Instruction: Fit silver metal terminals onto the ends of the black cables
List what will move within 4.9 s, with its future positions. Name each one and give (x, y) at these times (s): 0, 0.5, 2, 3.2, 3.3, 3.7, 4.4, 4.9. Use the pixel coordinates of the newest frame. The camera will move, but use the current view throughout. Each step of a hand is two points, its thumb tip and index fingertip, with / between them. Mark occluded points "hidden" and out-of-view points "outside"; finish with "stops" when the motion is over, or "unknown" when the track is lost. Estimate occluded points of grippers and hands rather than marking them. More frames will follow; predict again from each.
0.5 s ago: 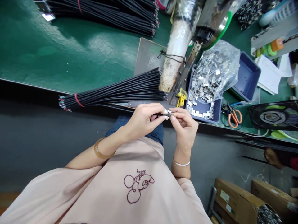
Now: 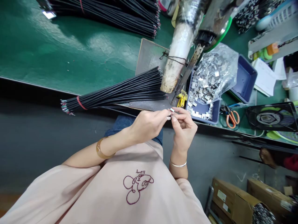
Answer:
single black cable: (122, 112) (123, 111) (124, 109) (124, 110) (124, 111) (122, 112) (124, 110) (126, 107)
small silver metal terminal: (172, 113) (172, 111) (173, 105) (176, 114) (176, 116) (172, 116) (172, 108) (173, 105)
left hand: (167, 116)/(166, 120) (170, 113)/(168, 115) (168, 108)/(168, 111) (172, 116)/(169, 118) (171, 117)/(169, 120) (167, 119)/(168, 123) (169, 110)/(168, 113) (168, 106)/(166, 110)
right hand: (172, 116)/(171, 117) (179, 120)/(177, 118) (175, 113)/(174, 114) (175, 116)/(176, 116) (178, 113)/(180, 114) (176, 112)/(176, 114) (173, 113)/(173, 114) (172, 112)/(173, 114)

